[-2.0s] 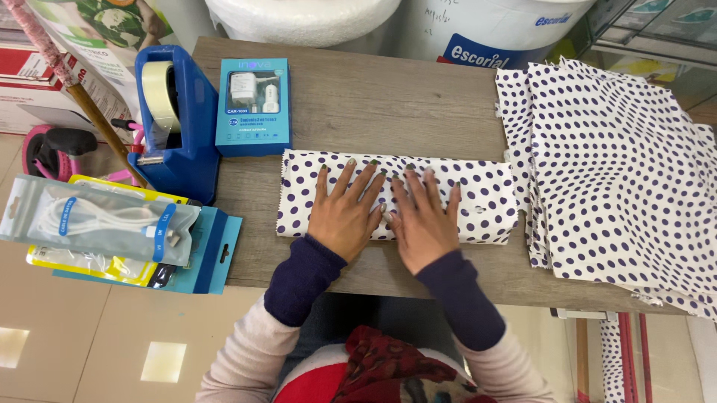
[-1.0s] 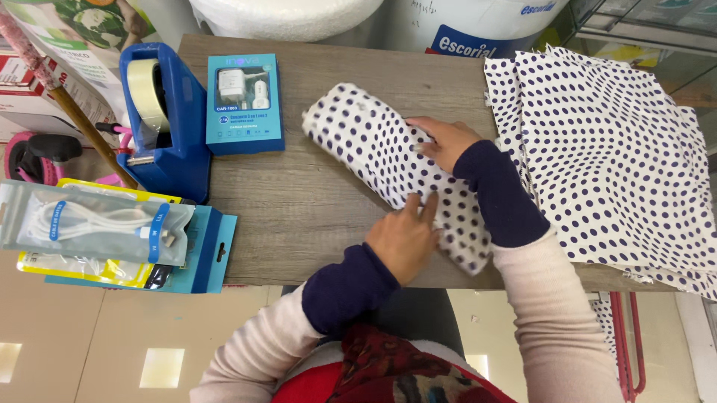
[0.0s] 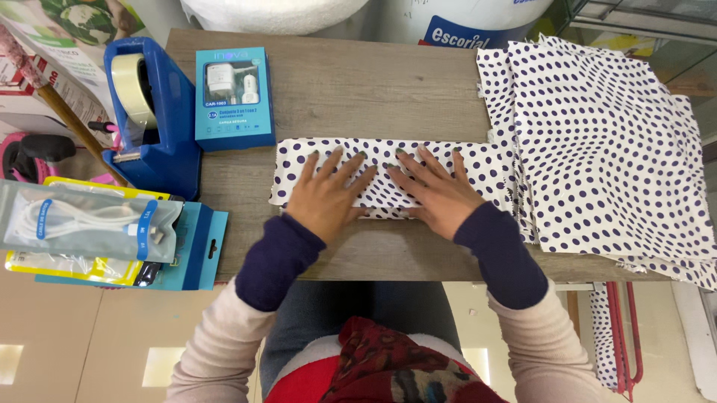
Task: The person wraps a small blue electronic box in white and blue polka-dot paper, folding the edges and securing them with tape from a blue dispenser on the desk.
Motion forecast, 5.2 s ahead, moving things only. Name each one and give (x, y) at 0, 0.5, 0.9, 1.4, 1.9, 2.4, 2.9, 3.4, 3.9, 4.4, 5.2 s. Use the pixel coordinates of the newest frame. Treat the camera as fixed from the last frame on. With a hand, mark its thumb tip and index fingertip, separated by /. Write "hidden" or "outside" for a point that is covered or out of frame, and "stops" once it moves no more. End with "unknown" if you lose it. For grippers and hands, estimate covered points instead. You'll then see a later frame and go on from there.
box wrapped in polka-dot paper: (392, 179) (401, 175) (392, 175) (393, 172) (388, 173) (387, 173) (388, 172) (389, 172) (398, 173) (407, 167) (412, 190)
blue tape dispenser: (151, 119) (151, 119) (151, 119) (151, 119) (151, 119) (151, 119) (151, 119) (151, 119) (148, 116) (176, 121) (193, 120)
blue Inova charger box: (234, 96) (234, 96) (234, 96) (234, 96) (234, 96) (234, 96) (234, 96) (231, 95) (268, 75) stops
left hand: (369, 208)/(373, 171) (399, 209)/(397, 170) (387, 207)/(373, 189) (368, 196)/(373, 183) (364, 199)/(368, 187) (327, 173)/(297, 147) (359, 195)/(364, 183) (357, 198)/(348, 198) (359, 198)/(352, 195) (363, 202)/(360, 194) (366, 218)/(360, 214)
right hand: (408, 211)/(390, 172) (429, 125)/(416, 125) (421, 184)/(408, 174) (408, 201)/(405, 180) (414, 203)/(402, 185) (414, 207)/(399, 188) (410, 203)/(402, 182) (239, 145)/(217, 125) (167, 169)/(177, 136) (216, 150)/(206, 127) (206, 108)/(213, 106)

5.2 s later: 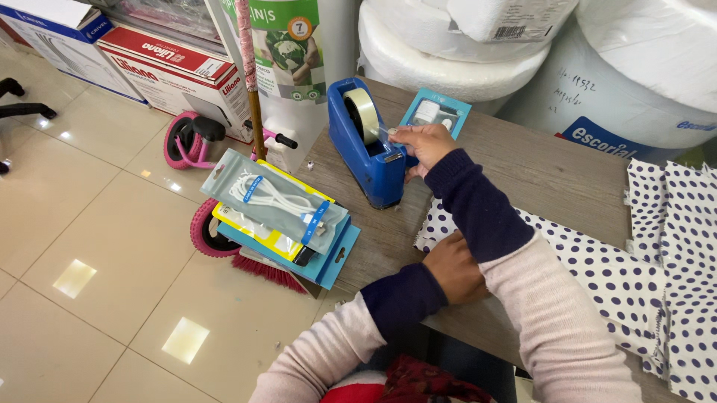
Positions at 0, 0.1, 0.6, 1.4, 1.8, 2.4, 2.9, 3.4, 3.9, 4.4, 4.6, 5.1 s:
box wrapped in polka-dot paper: (557, 263) (555, 259) (550, 264) (547, 254) (575, 255) (538, 253) (534, 252) (537, 253) (529, 248) (525, 246) (521, 241) (523, 233)
left hand: (497, 272)/(491, 267) (498, 272)/(495, 266) (498, 273)/(493, 267) (494, 270)/(487, 262) (502, 270)/(502, 257) (505, 269)/(509, 259) (504, 270)/(505, 260) (503, 270)/(505, 260) (499, 267)/(500, 257) (495, 264)/(497, 252) (496, 263)/(498, 248) (493, 263)/(506, 240)
right hand: (388, 137)/(390, 137) (392, 140)/(392, 141) (400, 165)/(401, 165) (389, 164)/(392, 173) (454, 166)/(456, 163) (530, 274)/(537, 279) (521, 272)/(532, 276) (525, 273)/(559, 247) (523, 282)/(544, 256) (543, 270)/(561, 254) (535, 270)/(552, 260) (517, 259)/(513, 247)

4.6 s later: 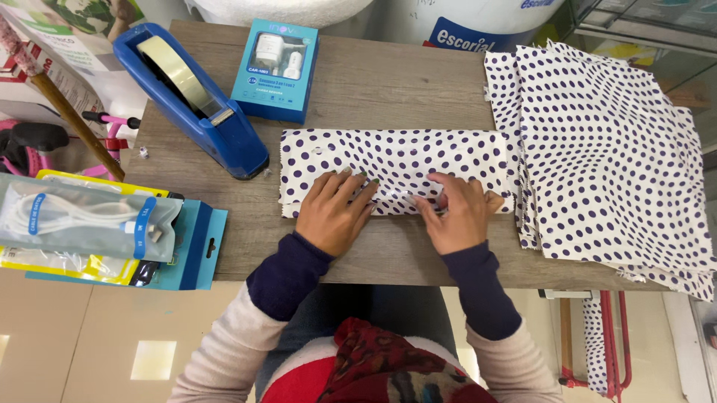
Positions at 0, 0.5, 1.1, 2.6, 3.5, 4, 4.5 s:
left hand: (376, 203)/(374, 187) (375, 203)/(378, 176) (359, 202)/(350, 204) (344, 206)/(345, 206) (305, 188)/(284, 165) (324, 193)/(274, 158) (326, 196)/(287, 160)
right hand: (417, 195)/(428, 181) (399, 189)/(392, 180) (228, 95)/(239, 105) (242, 125)/(249, 132) (384, 163)/(376, 160) (346, 195)/(335, 183) (345, 197)/(338, 182)

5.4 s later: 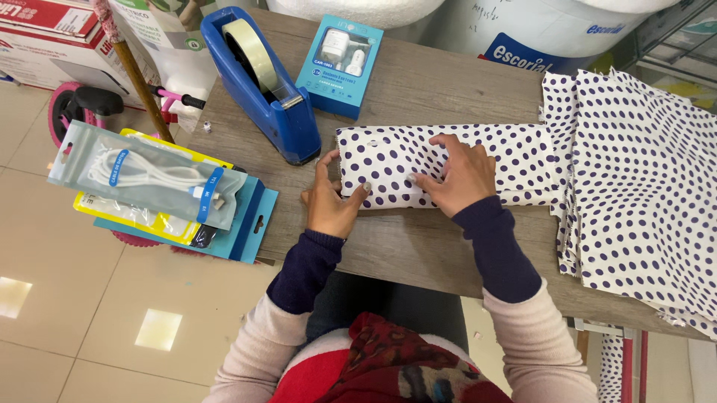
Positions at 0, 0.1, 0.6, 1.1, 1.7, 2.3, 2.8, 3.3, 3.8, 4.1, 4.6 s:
box wrapped in polka-dot paper: (445, 166) (445, 166) (442, 167) (440, 166) (440, 166) (440, 166) (443, 169) (452, 170) (435, 188) stops
left hand: (371, 185)/(341, 150) (371, 184)/(339, 147) (357, 185)/(323, 146) (323, 160)/(267, 125) (320, 160)/(271, 127) (305, 163)/(273, 129) (361, 186)/(341, 150) (461, 224)/(464, 187) (462, 244)/(469, 220) (466, 249)/(479, 226) (467, 247)/(482, 225)
right hand: (410, 179)/(431, 146) (392, 180)/(416, 146) (394, 155)/(404, 131) (290, 88)/(290, 92) (298, 96)/(300, 104) (299, 119)/(302, 122) (434, 135)/(436, 127) (609, 194)/(603, 192) (537, 232)/(538, 215) (509, 228)/(506, 216) (497, 223)/(500, 210)

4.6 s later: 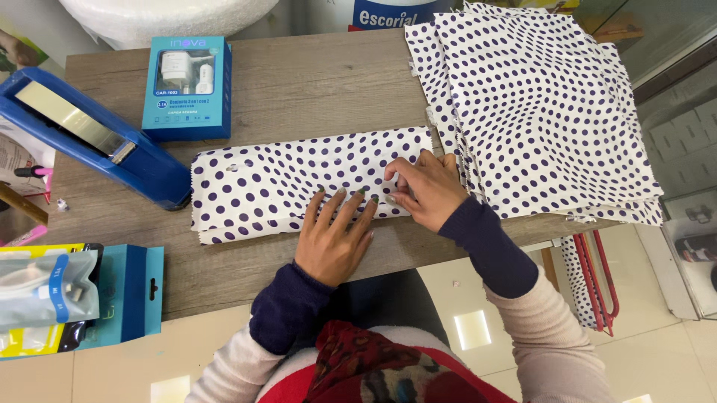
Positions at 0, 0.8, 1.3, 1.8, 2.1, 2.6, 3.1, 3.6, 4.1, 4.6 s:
box wrapped in polka-dot paper: (314, 184) (309, 185) (311, 187) (322, 190) (329, 185) (332, 189) (323, 158) (322, 157) (334, 161) (333, 166)
left hand: (371, 229)/(375, 203) (370, 225)/(373, 204) (370, 228)/(373, 205) (294, 178)/(292, 146) (301, 177)/(292, 150) (311, 193)/(289, 176) (318, 165)/(300, 159) (302, 98)/(292, 107) (308, 94)/(279, 90) (314, 119)/(283, 105)
right hand: (393, 195)/(391, 182) (416, 197)/(426, 172) (419, 203)/(423, 174) (382, 279)/(367, 249) (377, 219)/(360, 212) (358, 182)/(387, 162) (360, 169)/(362, 152) (354, 156)/(353, 140) (346, 100)/(349, 97) (350, 73)/(351, 79)

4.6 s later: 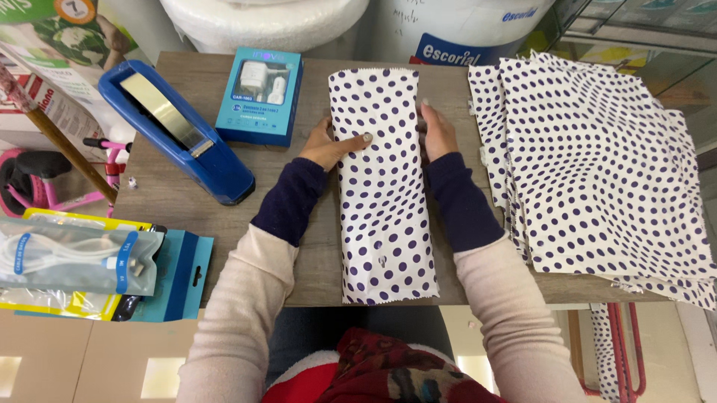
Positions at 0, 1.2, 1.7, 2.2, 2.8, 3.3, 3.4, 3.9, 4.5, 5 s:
box wrapped in polka-dot paper: (382, 186) (370, 177) (369, 175) (373, 175) (373, 171) (373, 168) (372, 169) (379, 162) (381, 159) (386, 157)
left hand: (373, 139)/(344, 121) (372, 284)/(387, 232) (354, 311)/(369, 274) (353, 283)/(359, 274) (352, 262)/(349, 263) (347, 258)/(345, 264) (350, 258)/(346, 265) (339, 261)/(343, 256) (344, 253)/(344, 247) (348, 242)/(336, 240)
right hand: (414, 102)/(412, 106) (408, 293)/(388, 238) (411, 301)/(392, 266) (405, 286)/(397, 273) (414, 263)/(408, 264) (420, 260)/(411, 263) (419, 261)/(409, 262) (406, 266)/(403, 262) (426, 244)/(429, 243) (418, 238)/(442, 232)

